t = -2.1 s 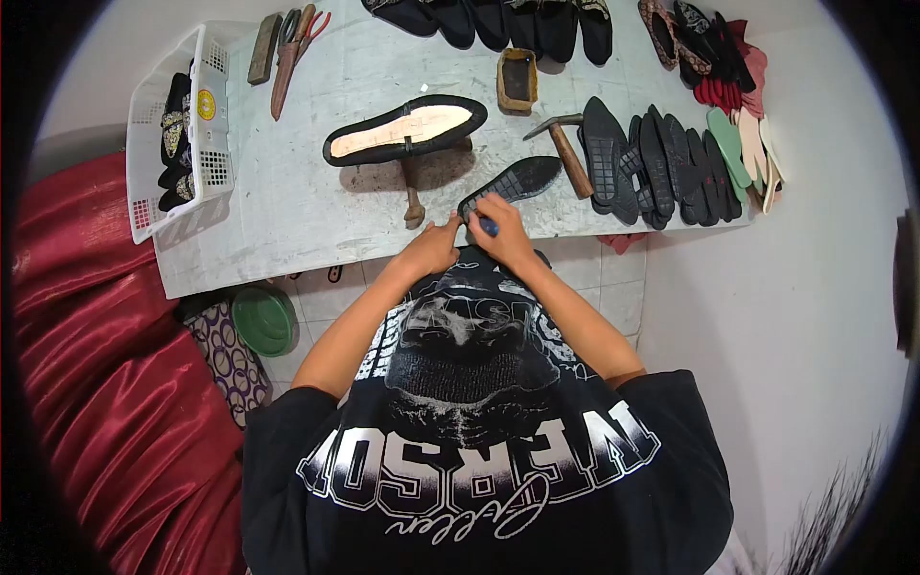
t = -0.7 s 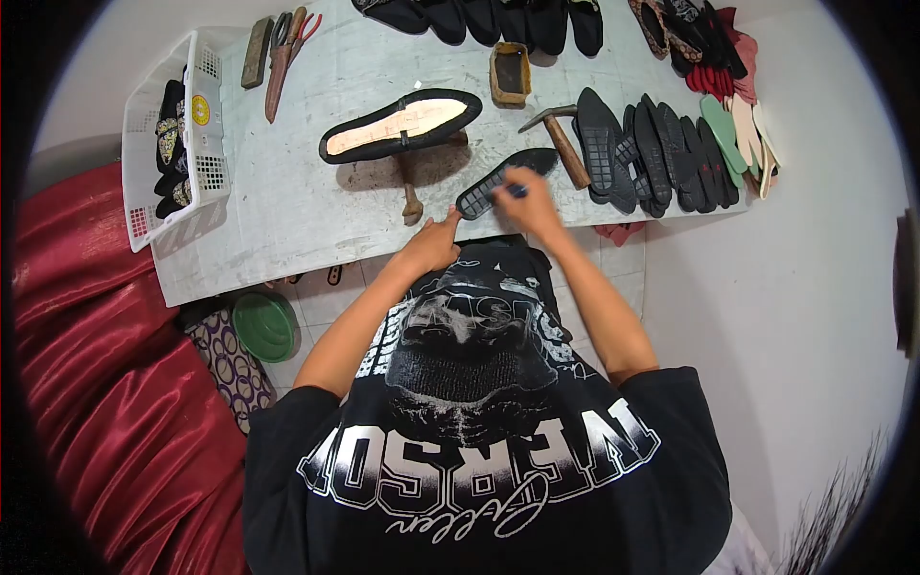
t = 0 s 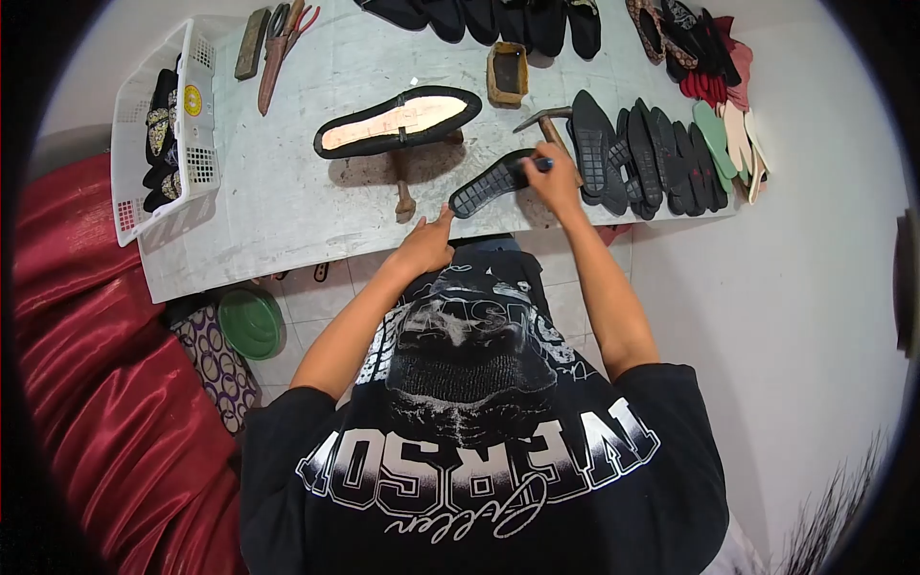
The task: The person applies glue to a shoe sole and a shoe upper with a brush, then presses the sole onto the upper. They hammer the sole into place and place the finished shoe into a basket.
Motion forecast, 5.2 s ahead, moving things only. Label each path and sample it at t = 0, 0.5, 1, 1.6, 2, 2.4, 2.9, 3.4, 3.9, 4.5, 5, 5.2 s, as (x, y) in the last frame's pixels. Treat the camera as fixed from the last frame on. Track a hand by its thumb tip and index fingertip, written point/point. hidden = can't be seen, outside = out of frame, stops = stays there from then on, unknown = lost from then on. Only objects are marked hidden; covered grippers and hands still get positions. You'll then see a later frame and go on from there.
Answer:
blue-handled glue brush: (542, 164) (564, 166) (561, 157) (562, 106) (529, 94) stops
black rubber sole: (499, 178) (503, 175) (506, 175) (533, 168) (527, 166) (506, 177) (499, 186) (419, 128) (388, 121) (386, 120) (381, 126) (393, 118)
black shoe upper with cream underside: (398, 122) (398, 122) (398, 122) (398, 122) (398, 122) (398, 122) (398, 122) (398, 122) (398, 122) (398, 122) (386, 146) (377, 138)
left hand: (444, 251)/(445, 207) (445, 248)/(446, 206) (453, 238)/(450, 201) (515, 156)/(515, 127) (512, 158)/(509, 123) (475, 217)/(459, 183) (461, 232)/(442, 200) (336, 167)/(324, 156) (315, 128)/(316, 131) (309, 130)/(304, 125) (320, 137)/(319, 114) (417, 119)/(407, 74)
right hand: (525, 161)/(536, 156) (547, 165)/(555, 160) (546, 152)/(554, 151) (569, 101)/(563, 103) (536, 140)/(537, 118) (556, 176)/(543, 142) (560, 178)/(547, 152) (526, 112)/(530, 97) (470, 96)/(475, 93) (462, 100)/(470, 93) (443, 103)/(451, 95) (442, 102)/(451, 94)

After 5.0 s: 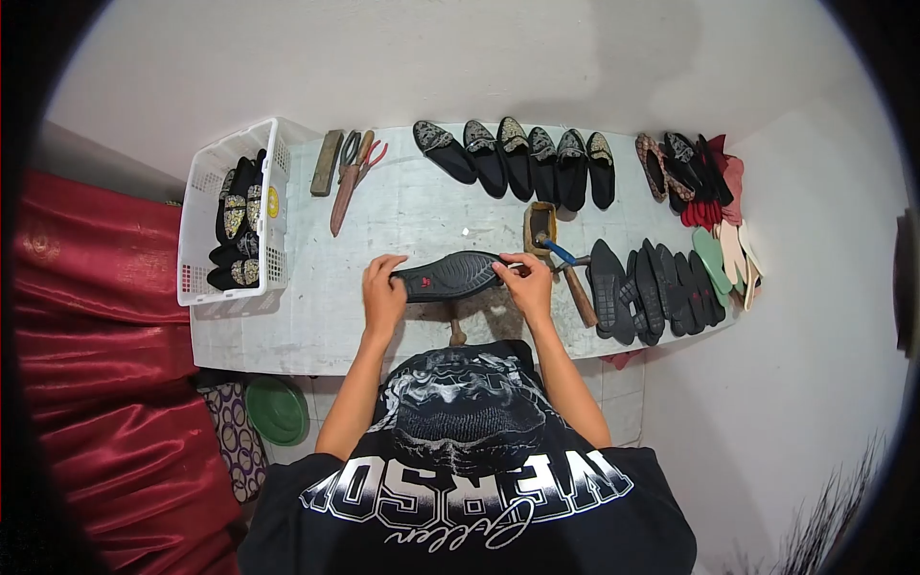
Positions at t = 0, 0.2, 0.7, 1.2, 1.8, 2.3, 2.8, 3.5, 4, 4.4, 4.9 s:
black rubber sole: (447, 277) (459, 275) (436, 282) (433, 289) (430, 297) (464, 286) (460, 287) (457, 291) (468, 285) (464, 287) (467, 279)
black shoe upper with cream underside: (448, 293) (445, 287) (439, 290) (434, 298) (433, 305) (462, 293) (460, 294) (460, 299) (470, 294) (466, 297) (470, 289)
wooden-handled hammer: (578, 293) (578, 293) (573, 279) (541, 316) (510, 299) (511, 294) (505, 292) (493, 304) (490, 316) stops
left hand: (397, 277)/(397, 258) (479, 281)/(473, 244) (491, 286)/(486, 252) (490, 287)/(483, 252) (492, 288)/(480, 252) (485, 302)/(478, 258) (480, 292)/(476, 258) (455, 314)/(475, 257) (466, 308)/(488, 251) (453, 311)/(479, 255) (461, 305)/(486, 249)
right hand: (495, 265)/(501, 258) (495, 264)/(502, 257) (566, 291)/(579, 272) (538, 339)/(543, 333) (506, 318)/(508, 317) (505, 314)/(510, 310) (496, 306)/(502, 311) (486, 314)/(496, 319) (478, 323)/(489, 327) (481, 323)/(492, 331) (475, 327)/(488, 335)

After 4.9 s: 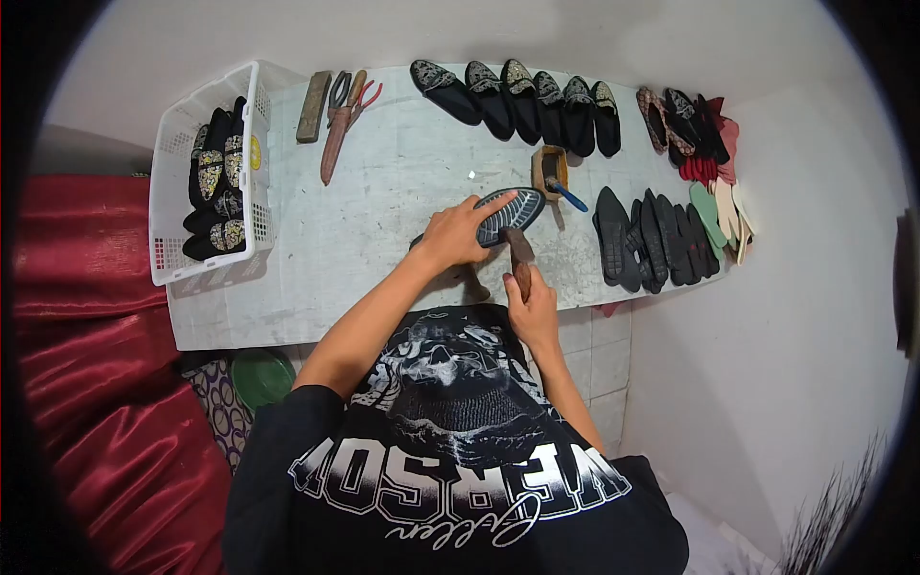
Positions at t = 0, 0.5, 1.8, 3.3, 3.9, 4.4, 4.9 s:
black rubber sole: (493, 223) (486, 231) (477, 233) (477, 232) (473, 231) (490, 221) (489, 222)
black shoe upper with cream underside: (493, 234) (487, 243) (478, 245) (479, 245) (476, 246) (485, 239) (488, 237)
wooden-handled hammer: (522, 262) (513, 258) (515, 237) (518, 247) (509, 249) stops
left hand: (485, 251)/(514, 191) (477, 260)/(508, 201) (491, 262)/(477, 198) (480, 262)/(479, 192) (449, 258)/(460, 207) (460, 248)/(476, 199) (458, 255)/(460, 212)
right hand: (509, 275)/(519, 283) (501, 274)/(513, 280) (500, 245)/(513, 255) (505, 255)/(516, 261) (495, 261)/(509, 267) stops

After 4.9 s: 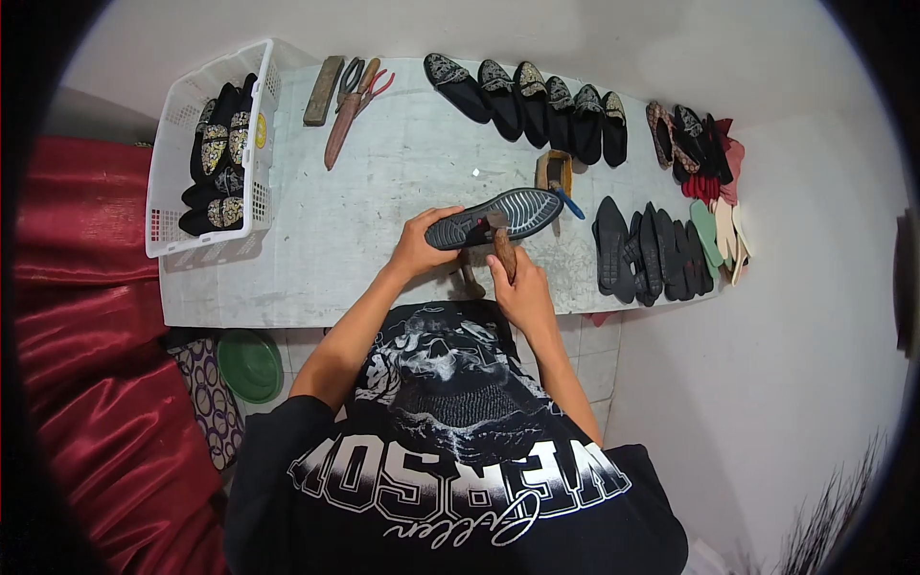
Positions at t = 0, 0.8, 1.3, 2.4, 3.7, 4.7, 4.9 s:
black rubber sole: (490, 220) (519, 212) (518, 214) (511, 215) (458, 236) (480, 217) (492, 218)
black shoe upper with cream underside: (489, 236) (521, 229) (519, 232) (512, 232) (461, 252) (481, 236) (491, 237)
wooden-handled hammer: (503, 247) (500, 245) (482, 248) (481, 245) (529, 228) (523, 254) (520, 257)
left hand: (457, 250)/(462, 208) (487, 248)/(490, 202) (490, 246)/(490, 208) (476, 250)/(479, 208) (426, 273)/(425, 231) (450, 254)/(447, 212) (459, 253)/(458, 210)
right hand: (493, 258)/(507, 265) (490, 257)/(502, 262) (471, 262)/(484, 261) (473, 257)/(482, 256) (514, 236)/(529, 247) (509, 264)/(516, 268) (505, 265)/(512, 272)

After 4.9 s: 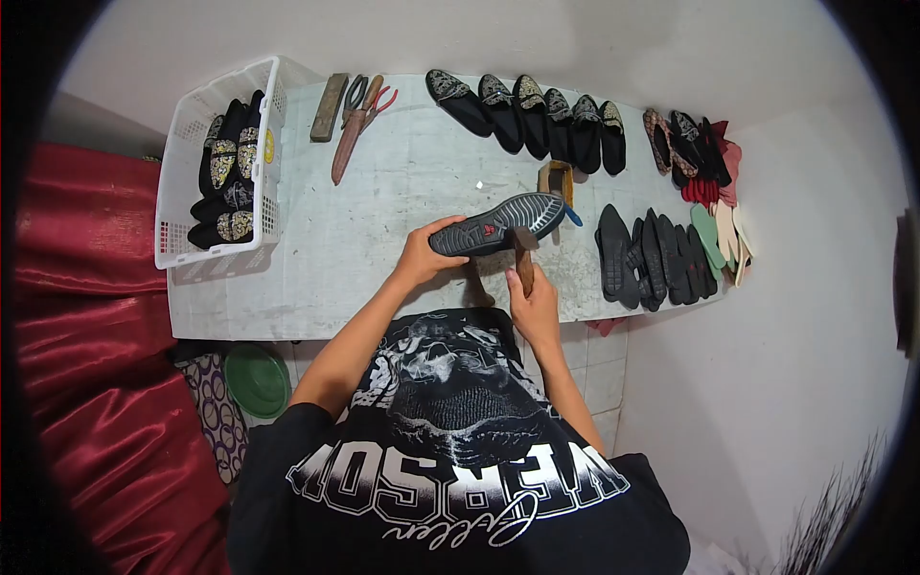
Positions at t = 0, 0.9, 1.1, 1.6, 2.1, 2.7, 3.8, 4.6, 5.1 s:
black rubber sole: (496, 227) (520, 221) (519, 222) (521, 221) (515, 223) (487, 232) (478, 234) (516, 222) (513, 225)
black shoe upper with cream underside: (496, 246) (522, 239) (522, 240) (523, 239) (519, 241) (489, 248) (480, 251) (519, 240) (516, 243)
wooden-handled hammer: (525, 263) (498, 270) (489, 271) (485, 262) (502, 253) (513, 243) (510, 255) (475, 262) (497, 270)
left hand: (465, 262)/(463, 220) (491, 256)/(489, 212) (490, 259)/(489, 216) (488, 255)/(488, 214) (485, 260)/(481, 217) (458, 271)/(456, 226) (449, 272)/(444, 230) (479, 256)/(484, 214) (483, 258)/(482, 217)
right hand: (510, 271)/(518, 278) (486, 283)/(498, 283) (479, 284)/(494, 286) (474, 273)/(486, 277) (487, 262)/(501, 267) (503, 250)/(516, 258) (490, 261)/(502, 267) (465, 272)/(481, 278) (481, 284)/(495, 286)

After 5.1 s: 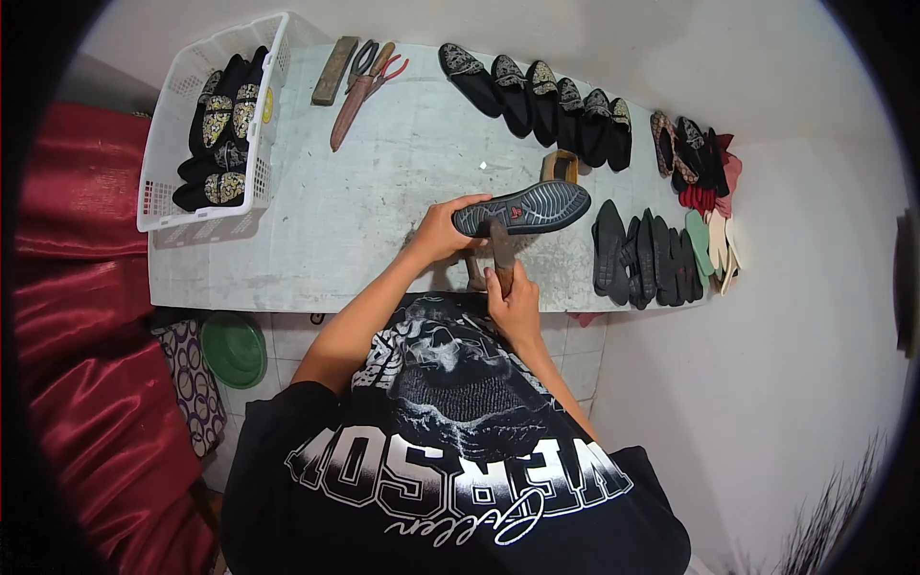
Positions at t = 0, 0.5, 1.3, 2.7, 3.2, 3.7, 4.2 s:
black rubber sole: (520, 211) (495, 212) (471, 221) (476, 219) (482, 217) (494, 212) (510, 209)
black shoe upper with cream underside: (522, 230) (500, 229) (472, 239) (476, 237) (483, 233) (498, 229) (511, 228)
wooden-handled hammer: (503, 256) (500, 252) (541, 247) (518, 225) (502, 235) (486, 233) (481, 237)
left hand: (487, 242)/(489, 200) (460, 248)/(462, 204) (432, 257)/(436, 212) (437, 254)/(446, 206) (440, 248)/(454, 200) (445, 245)/(460, 198) (471, 244)/(474, 197)
right hand: (486, 269)/(499, 272) (492, 270)/(507, 276) (526, 254)/(536, 263) (503, 232)/(516, 243) (486, 242)/(501, 250) (475, 246)/(492, 252) (466, 247)/(480, 255)

